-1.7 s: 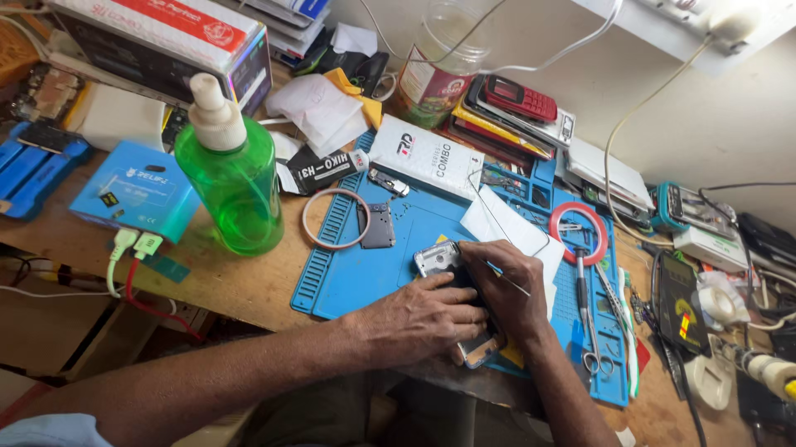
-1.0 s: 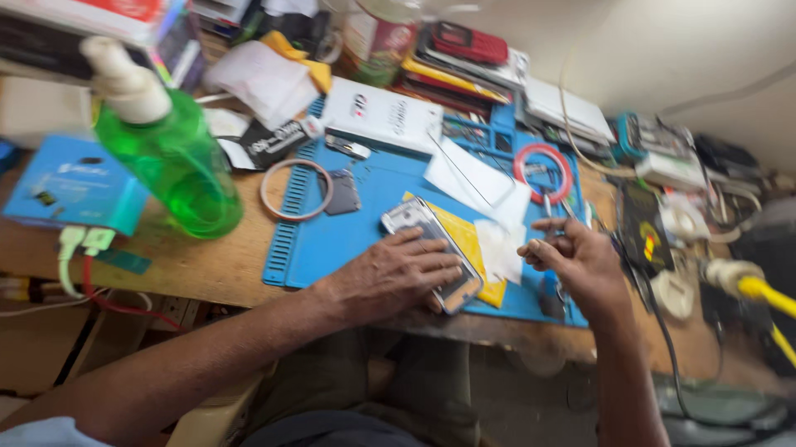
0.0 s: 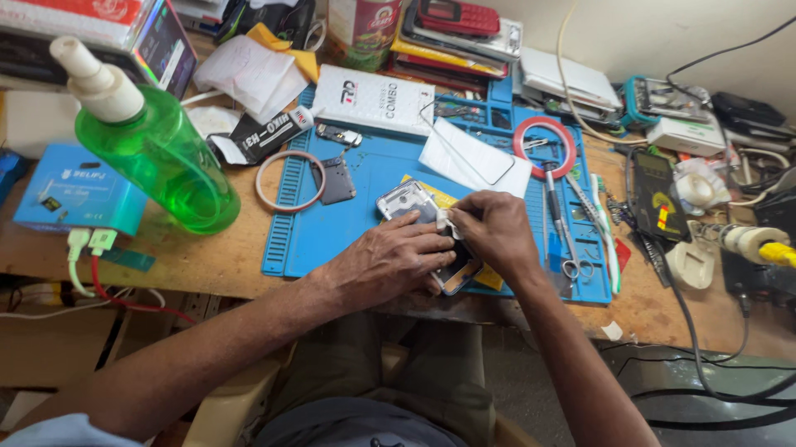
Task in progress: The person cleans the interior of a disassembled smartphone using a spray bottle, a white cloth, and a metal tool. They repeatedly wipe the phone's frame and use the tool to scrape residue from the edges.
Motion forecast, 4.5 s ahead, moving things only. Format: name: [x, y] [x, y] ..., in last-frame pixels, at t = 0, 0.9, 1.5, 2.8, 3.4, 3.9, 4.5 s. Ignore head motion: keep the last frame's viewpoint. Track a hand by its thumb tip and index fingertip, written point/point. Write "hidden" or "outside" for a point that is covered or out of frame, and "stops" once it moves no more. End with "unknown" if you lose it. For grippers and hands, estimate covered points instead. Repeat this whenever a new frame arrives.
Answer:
small white cloth: [448, 222] [524, 241] [398, 283] [104, 78] [212, 96] [476, 252] [462, 232]
left hand: [434, 295]/[450, 259] [446, 296]/[460, 246] [383, 233]/[393, 238] [197, 139]/[70, 79] [202, 207]/outside [439, 310]/[454, 262] [441, 299]/[453, 261]
right hand: [456, 218]/[461, 219] [530, 230]/[523, 216] [436, 244]/[422, 236] [120, 91]/[114, 63] [237, 117]/[222, 77] [474, 281]/[470, 259] [466, 281]/[467, 247]

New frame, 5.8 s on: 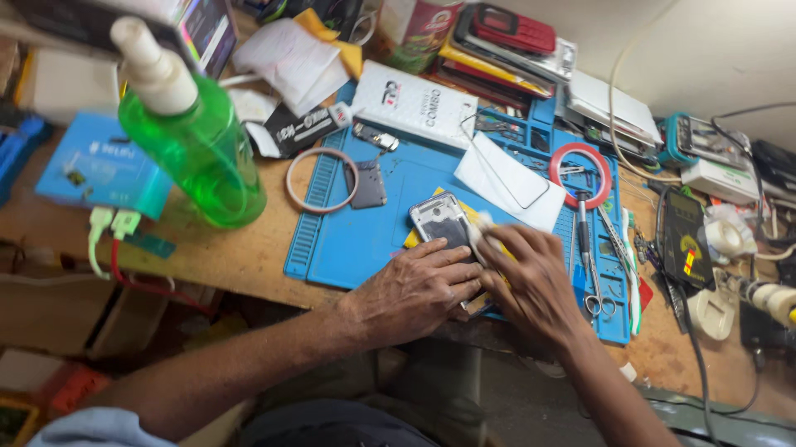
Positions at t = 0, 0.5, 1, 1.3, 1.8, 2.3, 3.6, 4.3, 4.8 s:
small white cloth: [479, 233] [486, 247] [495, 266] [444, 193] [465, 226] [449, 205] [538, 300] [510, 280] [503, 255]
left hand: [456, 312]/[481, 283] [461, 317]/[476, 279] [454, 312]/[475, 282] [458, 315]/[474, 291] [457, 320]/[472, 299] [460, 328]/[474, 302] [488, 303]/[495, 249] [484, 299]/[496, 245] [482, 299]/[490, 246]
right hand: [484, 281]/[481, 249] [489, 292]/[487, 256] [498, 319]/[497, 280] [457, 239]/[451, 204] [465, 254]/[460, 212] [465, 249]/[457, 211] [550, 302]/[552, 284] [513, 314]/[512, 275] [518, 294]/[508, 256]

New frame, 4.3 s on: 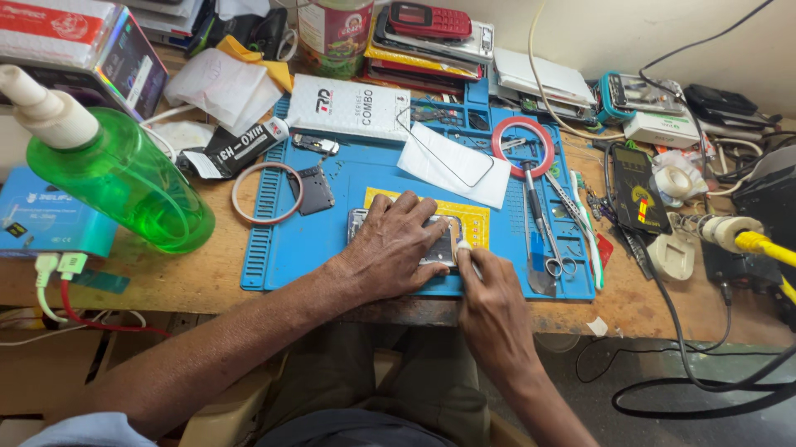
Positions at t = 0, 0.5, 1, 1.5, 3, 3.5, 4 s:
small white cloth: [465, 252] [455, 230] [454, 221] [454, 222] [525, 190] stops
left hand: [442, 274]/[443, 221] [441, 275]/[439, 223] [444, 272]/[443, 224] [442, 273]/[444, 222] [447, 217]/[455, 181] [427, 205]/[433, 177] [440, 195]/[449, 176]
right hand: [474, 284]/[464, 247] [474, 264]/[458, 229] [475, 261]/[458, 226] [470, 251]/[455, 225] [541, 240]/[540, 223] [544, 237]/[548, 222] [564, 240]/[569, 231]

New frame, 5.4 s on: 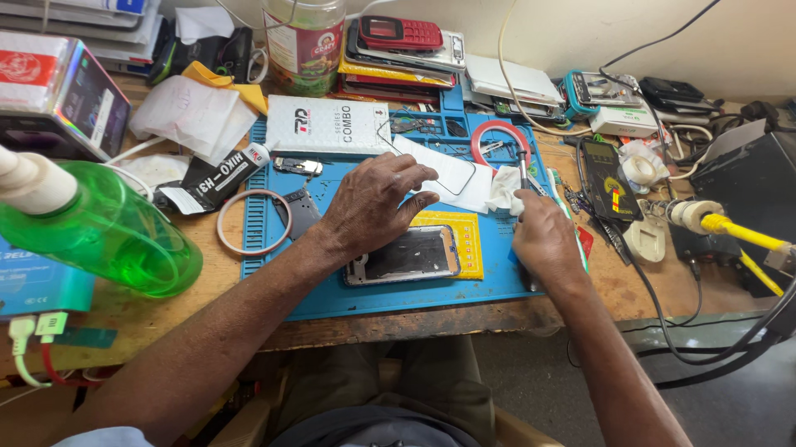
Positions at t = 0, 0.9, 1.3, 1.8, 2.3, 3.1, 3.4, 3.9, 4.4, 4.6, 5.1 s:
thin metal scraping tool: hidden hidden [519, 241] [526, 255] [528, 254] [510, 293] [516, 295] [593, 294] [508, 298] [504, 299] [488, 310]
left hand: [435, 202]/[433, 182] [441, 213]/[440, 190] [470, 225]/[480, 211] [508, 235]/[511, 229] [493, 211]/[500, 193] [427, 275]/[434, 233] [433, 275]/[444, 234] [478, 325]/[454, 310] [433, 279]/[441, 225] stops
right hand: [523, 224]/[522, 193] [510, 242]/[514, 200] [539, 268]/[535, 228] [535, 275]/[537, 245] [542, 250]/[525, 244] [484, 273]/[489, 270] [491, 280]/[496, 277] [556, 278]/[554, 271] [480, 279]/[481, 266] [478, 281]/[478, 268] [476, 288]/[470, 272]

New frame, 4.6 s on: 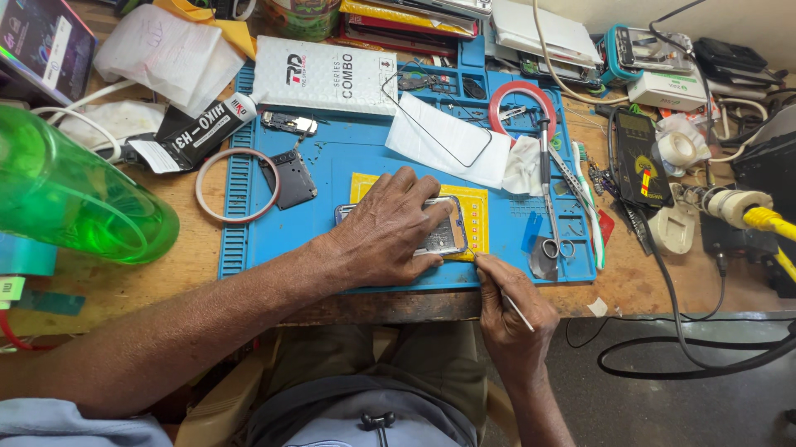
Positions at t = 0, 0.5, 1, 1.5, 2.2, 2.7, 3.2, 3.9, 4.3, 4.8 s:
thin metal scraping tool: [505, 293] [486, 302] [487, 299] [488, 298] [507, 255] [492, 254] [492, 251] [493, 251] [488, 252] [508, 241]
right hand: [479, 270]/[481, 257] [476, 277]/[472, 260] [476, 274]/[472, 258] [477, 272]/[473, 256] [479, 234]/[480, 217] [471, 235]/[472, 216] [469, 233]/[467, 215] [473, 230]/[469, 211] [476, 231]/[469, 210] [476, 223]/[474, 210]

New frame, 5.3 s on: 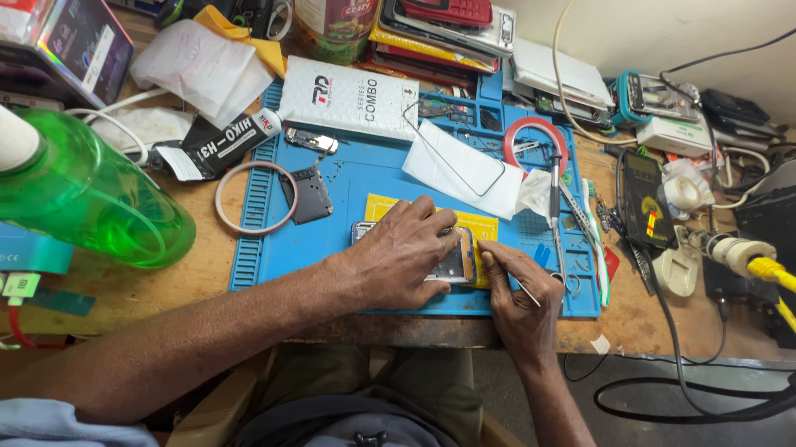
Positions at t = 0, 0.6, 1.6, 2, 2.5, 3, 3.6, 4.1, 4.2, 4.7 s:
disassembled smartphone frame: [414, 253] [414, 253] [418, 272] stops
thin metal scraping tool: [514, 277] [508, 272] [498, 271] [515, 269] [489, 280] [484, 280] [488, 281] [475, 287] [481, 283] [461, 284]
left hand: [438, 288]/[448, 235] [439, 297]/[443, 237] [437, 303]/[419, 254] [439, 302]/[420, 251] [437, 302]/[421, 250] [436, 301]/[420, 252] [437, 301]/[420, 254] [439, 302]/[423, 252] [439, 305]/[426, 249] [389, 320]/[378, 248]
right hand: [485, 254]/[484, 238] [482, 252]/[483, 237] [468, 251]/[466, 237] [491, 246]/[491, 233] [470, 253]/[469, 237] [467, 258]/[465, 239] [469, 258]/[466, 240] [458, 263]/[455, 245] [459, 260]/[458, 242] [442, 252]/[439, 240]

